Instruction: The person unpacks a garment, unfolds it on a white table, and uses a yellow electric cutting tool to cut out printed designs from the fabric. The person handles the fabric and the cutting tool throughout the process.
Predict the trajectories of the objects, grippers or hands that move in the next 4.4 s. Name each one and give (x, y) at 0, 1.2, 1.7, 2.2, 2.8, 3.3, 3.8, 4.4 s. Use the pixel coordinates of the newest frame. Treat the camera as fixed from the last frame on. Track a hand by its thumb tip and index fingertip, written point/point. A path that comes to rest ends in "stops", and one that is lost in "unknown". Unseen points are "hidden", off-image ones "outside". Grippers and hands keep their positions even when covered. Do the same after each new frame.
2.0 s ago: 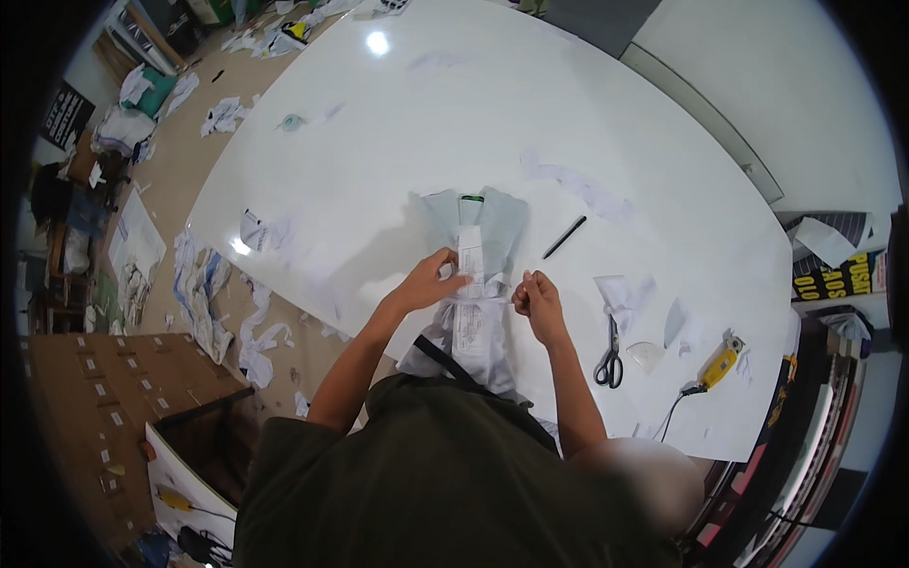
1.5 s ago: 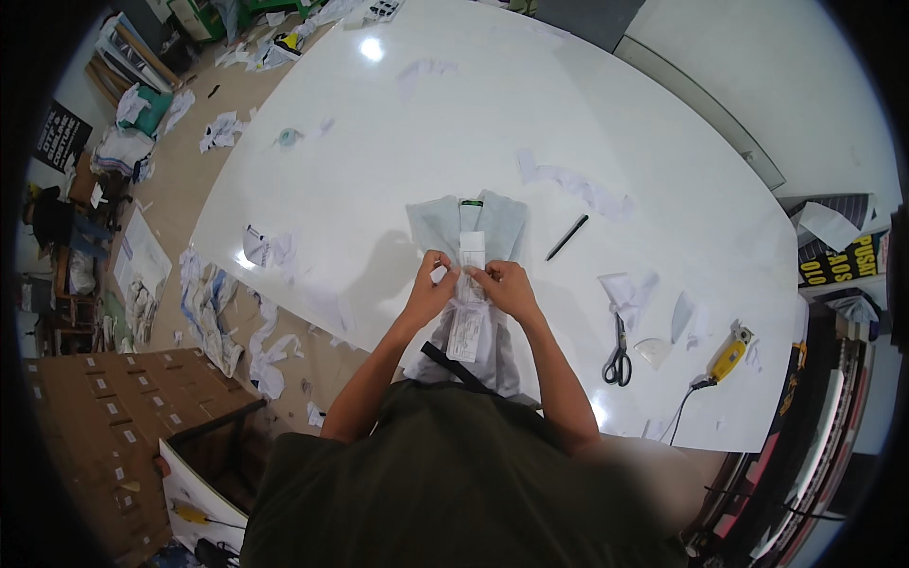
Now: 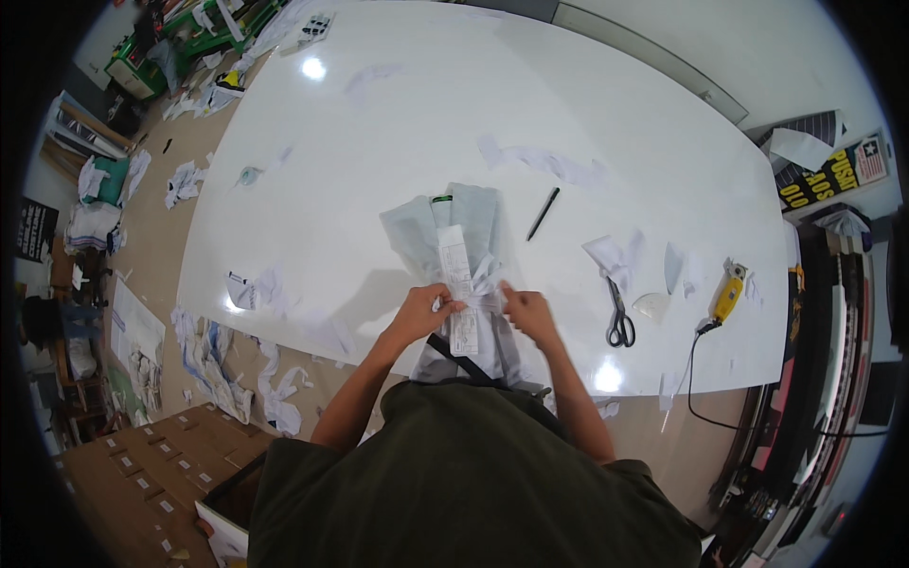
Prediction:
left hand: (461, 306)/(447, 304) (499, 269)/(489, 267) (467, 303)/(462, 297) (468, 300)/(461, 298) (464, 312)/(463, 301) (465, 308)/(465, 299) stops
right hand: (504, 287)/(511, 315) (463, 300)/(466, 293) (472, 289)/(471, 296) (495, 302)/(490, 295) (482, 302)/(463, 286) (473, 282)/(473, 267) (472, 296)/(474, 290) (471, 291)/(467, 294)

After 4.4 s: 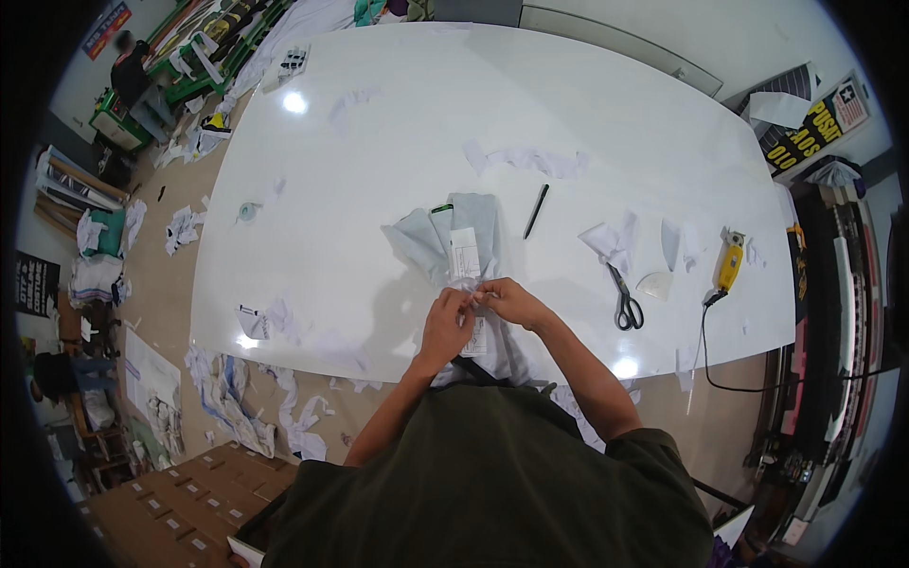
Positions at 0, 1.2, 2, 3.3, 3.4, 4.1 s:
black scissors: (625, 300) (623, 306) (521, 320) (604, 325) stops
long white fabric scrap: (525, 159) (525, 159) (525, 159) (533, 164) (540, 164) (700, 375)
crumpled white fabric scrap: (611, 241) (611, 241) (611, 241) (606, 246) (644, 242) (654, 425)
left hand: (472, 313)/(468, 298) (480, 295)/(474, 285) (484, 286)/(473, 284) (555, 180)/(544, 151) (565, 181)/(554, 154) (671, 383)/(684, 377)
right hand: (476, 297)/(472, 301) (610, 330)/(621, 326) (519, 353)/(540, 322) (609, 257)/(607, 241) (645, 249)/(646, 234) (655, 419)/(660, 415)

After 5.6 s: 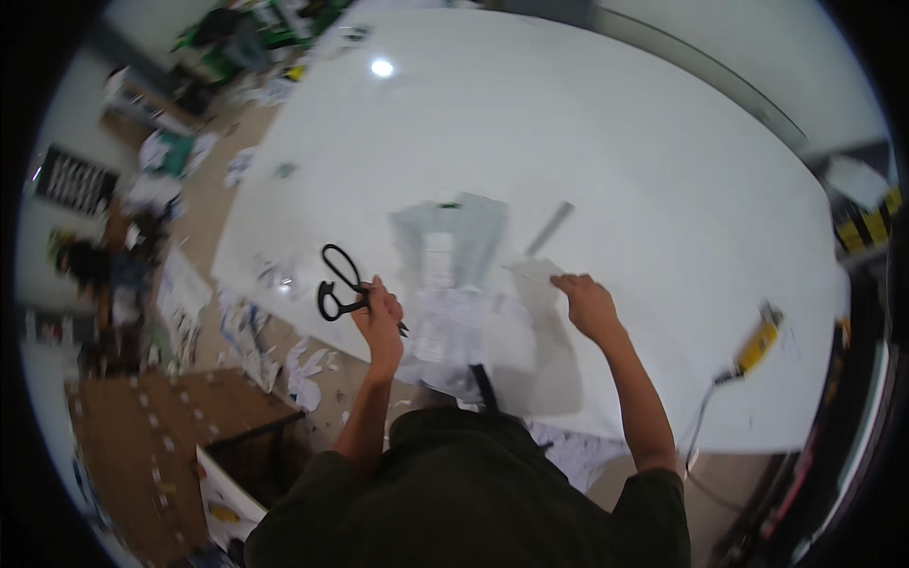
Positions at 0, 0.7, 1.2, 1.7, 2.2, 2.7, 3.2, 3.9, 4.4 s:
black scissors: (355, 291) (240, 296) (253, 267) (256, 295) (243, 287) (231, 248) (290, 143) (376, 49) (372, 46)
translucent curved template: (537, 277) (417, 212) (332, 282) (323, 145) (438, 54) (372, 95) (303, 150) (393, 45) hidden
small teal tape measure: (286, 170) (286, 170) (286, 170) (286, 170) (286, 170) (286, 170) (286, 170) (289, 180) (301, 161)
left hand: (377, 279)/(380, 302) (250, 288)/(253, 301) (256, 271)/(254, 272) (261, 304)/(263, 305) (244, 297)/(249, 301) (243, 257)/(248, 258) (299, 171)/(305, 165) (296, 182)/(290, 175) (303, 155)/(300, 150)
right hand: (584, 303)/(566, 288) (443, 225)/(444, 215) (336, 316)/(330, 303) (337, 159)/(340, 156) (439, 70)/(442, 69) (308, 279)/(305, 274) (314, 171)/(319, 171) (385, 51)/(397, 50) (513, 148)/(527, 141)

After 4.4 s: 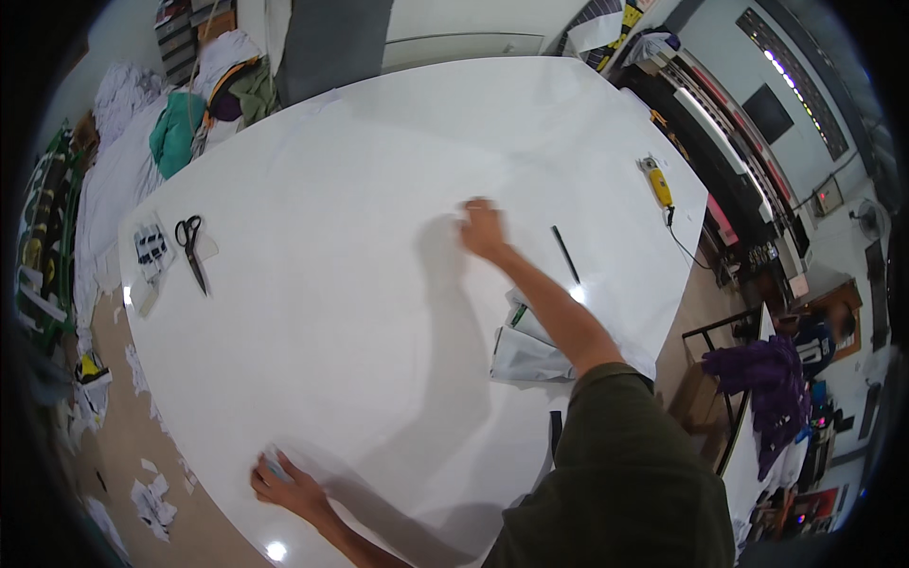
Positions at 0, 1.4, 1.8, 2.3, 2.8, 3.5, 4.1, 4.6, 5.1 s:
tied bundle of grey and white fabric pieces: (540, 352) (540, 352) (540, 352) (540, 352) (540, 352) (560, 356) (546, 354) (705, 423) (740, 536)
black pen: (567, 254) (451, 482) (626, 397) (661, 344) (673, 320) hidden hidden hidden hidden
small teal tape measure: (276, 467) (177, 318) (177, 318) (177, 318) (177, 318) hidden hidden hidden hidden
left hand: (271, 461)/(257, 460) (342, 490)/(344, 472) (420, 495)/(411, 473) (588, 367)/(579, 361) (625, 335)/(618, 333) (312, 369)/(303, 360) (516, 295)/(506, 286) (623, 339)/(618, 331) (691, 380)/(695, 368)
right hand: (446, 228)/(449, 212) (431, 486)/(433, 493) (570, 427)/(562, 418) (656, 359)/(657, 347) (667, 334)/(670, 322) (596, 367)/(600, 329) (579, 373)/(572, 335) (714, 447)/(703, 441) (751, 543)/(735, 552)

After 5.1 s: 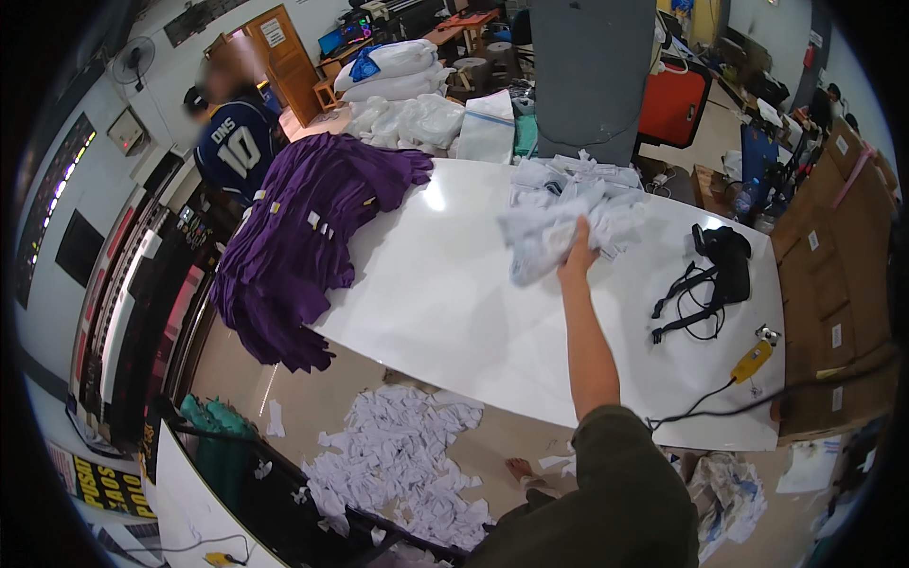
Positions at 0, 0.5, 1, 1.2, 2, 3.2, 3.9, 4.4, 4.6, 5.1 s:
tied bundle of grey and white fabric pieces: (561, 231) (576, 206) (576, 206) (576, 206) (576, 206) (576, 206) hidden hidden hidden hidden
yellow electric cutter: (753, 359) (753, 359) (753, 359) (753, 359) (753, 359) (749, 328) hidden hidden hidden hidden
left hand: outside (355, 500)/(340, 496) (411, 395)/(406, 387) (435, 402)/(432, 397) (688, 397)/(656, 346) (732, 352)/(735, 334) (751, 424)/(752, 405) (780, 498)/(781, 486) (778, 496)/(779, 485) unknown
right hand: (581, 220)/(593, 229) (552, 266)/(578, 256) (530, 372)/(538, 361) (546, 487)/(550, 483) (690, 516)/(699, 494) (712, 534)/(710, 533) (726, 551)/(724, 550) outside outside unknown

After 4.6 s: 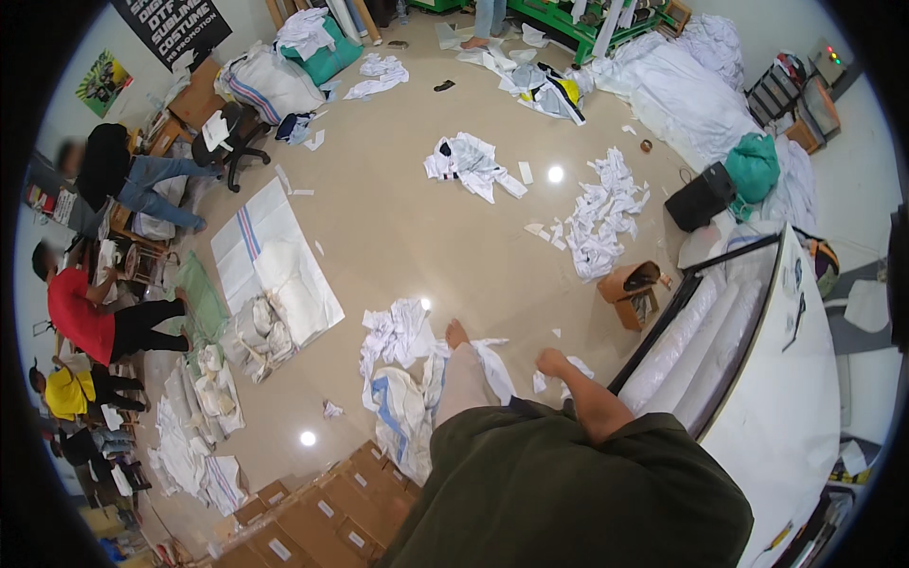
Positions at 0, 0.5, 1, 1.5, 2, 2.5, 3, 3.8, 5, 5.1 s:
grey and white fabric panel: (472, 162) (472, 162) (472, 162) (459, 151) (434, 149) (429, 155) (427, 154) (426, 160) (420, 109) (421, 106)
white fabric panel with red print: hidden hidden (504, 196) (504, 196) (477, 197) (458, 197) (453, 203) (436, 202) (421, 140) (416, 133)
white fabric panels with navy print: (456, 159) (456, 159) (456, 159) (456, 159) (456, 159) (456, 159) (456, 159) (459, 161) (513, 76) (507, 96)
left hand: (381, 468)/(373, 470) (326, 202)/(319, 207) (405, 168)/(404, 171) (435, 159)/(431, 159) (437, 152)/(436, 169) (439, 166)/(434, 170) (431, 166)/(430, 167) (435, 170)/(428, 176) (411, 116)/(415, 116) (415, 113)/(418, 113)
right hand: (534, 365)/(540, 367) (555, 269)/(554, 275) (485, 173)/(490, 179) (458, 163)/(459, 167) (472, 169)/(479, 171) (449, 166)/(451, 170) (463, 171)/(469, 179) (469, 172)/(475, 178) (542, 111)/(545, 106) (536, 136)/(541, 129)

